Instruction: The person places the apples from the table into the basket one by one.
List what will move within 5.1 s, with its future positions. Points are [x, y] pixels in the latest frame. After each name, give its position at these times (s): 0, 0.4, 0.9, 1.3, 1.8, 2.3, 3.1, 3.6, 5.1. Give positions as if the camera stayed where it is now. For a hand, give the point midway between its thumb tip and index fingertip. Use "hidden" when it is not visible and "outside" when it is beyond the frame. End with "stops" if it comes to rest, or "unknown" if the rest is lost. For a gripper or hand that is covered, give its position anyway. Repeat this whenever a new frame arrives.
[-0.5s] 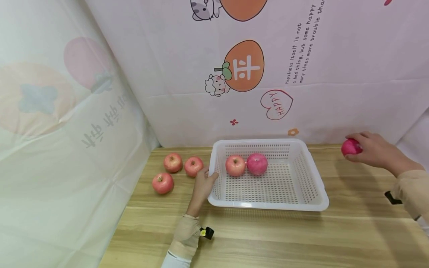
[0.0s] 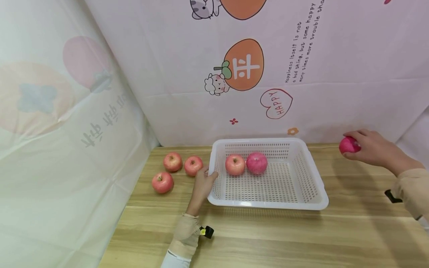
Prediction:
deep magenta apple: [349, 147] [346, 146] [343, 145] [339, 144] [336, 143] [332, 144] [322, 144] [316, 144] [301, 146]
right hand: [350, 146] [347, 145] [342, 144] [338, 143] [334, 143] [330, 143] [320, 143] [313, 145] [299, 147]

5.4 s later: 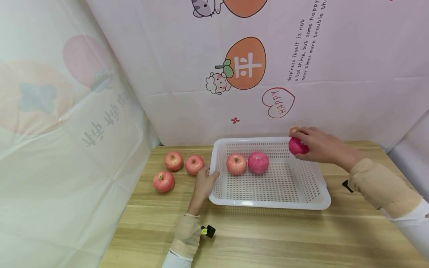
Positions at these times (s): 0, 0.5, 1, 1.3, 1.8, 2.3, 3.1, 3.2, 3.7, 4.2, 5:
deep magenta apple: [299, 146] [293, 146] [289, 149] [287, 150] [286, 151] [284, 153] [281, 156] [281, 156] [278, 158] [279, 159] [279, 161]
right hand: [298, 148] [291, 150] [286, 151] [286, 152] [285, 154] [282, 155] [279, 158] [279, 158] [276, 160] [277, 162] [278, 164]

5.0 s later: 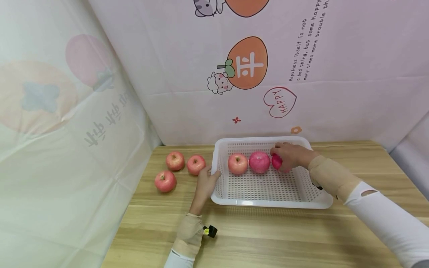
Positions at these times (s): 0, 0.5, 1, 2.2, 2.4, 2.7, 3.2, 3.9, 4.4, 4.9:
right hand: [279, 163] [280, 163] [279, 164] [286, 157] [289, 156] [293, 154] [298, 154] [309, 155] [314, 155] [315, 155]

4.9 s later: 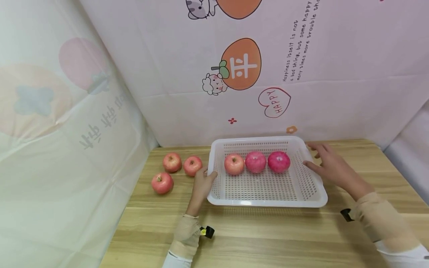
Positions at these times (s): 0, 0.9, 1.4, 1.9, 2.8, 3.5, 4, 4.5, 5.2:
left hand: [220, 170] [220, 170] [220, 169] [220, 169] [217, 166] [205, 159] [201, 156] [201, 158] [202, 161]
right hand: [309, 154] [309, 156] [310, 163] stops

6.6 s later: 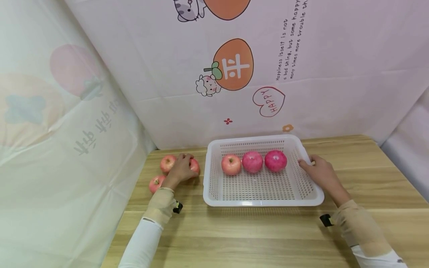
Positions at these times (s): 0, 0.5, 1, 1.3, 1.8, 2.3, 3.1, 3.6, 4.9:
light red apple: [190, 168] [188, 169] [187, 167] [187, 165] [188, 163] [192, 161] [205, 159] [213, 161] [223, 169]
left hand: [199, 165] [197, 166] [196, 165] [195, 163] [197, 160] [201, 159] [214, 158] [221, 160] [232, 170]

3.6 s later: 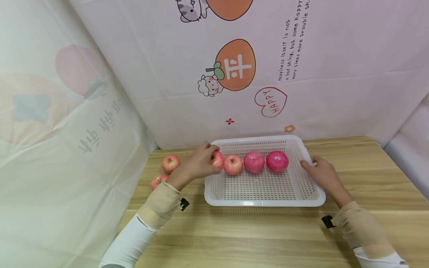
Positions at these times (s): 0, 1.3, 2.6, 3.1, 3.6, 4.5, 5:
light red apple: [214, 161] [224, 169] [229, 176] [232, 179] [233, 182] [234, 186] [234, 188]
left hand: [223, 160] [233, 170] [238, 177] [240, 182] [241, 185] [242, 187] [242, 188]

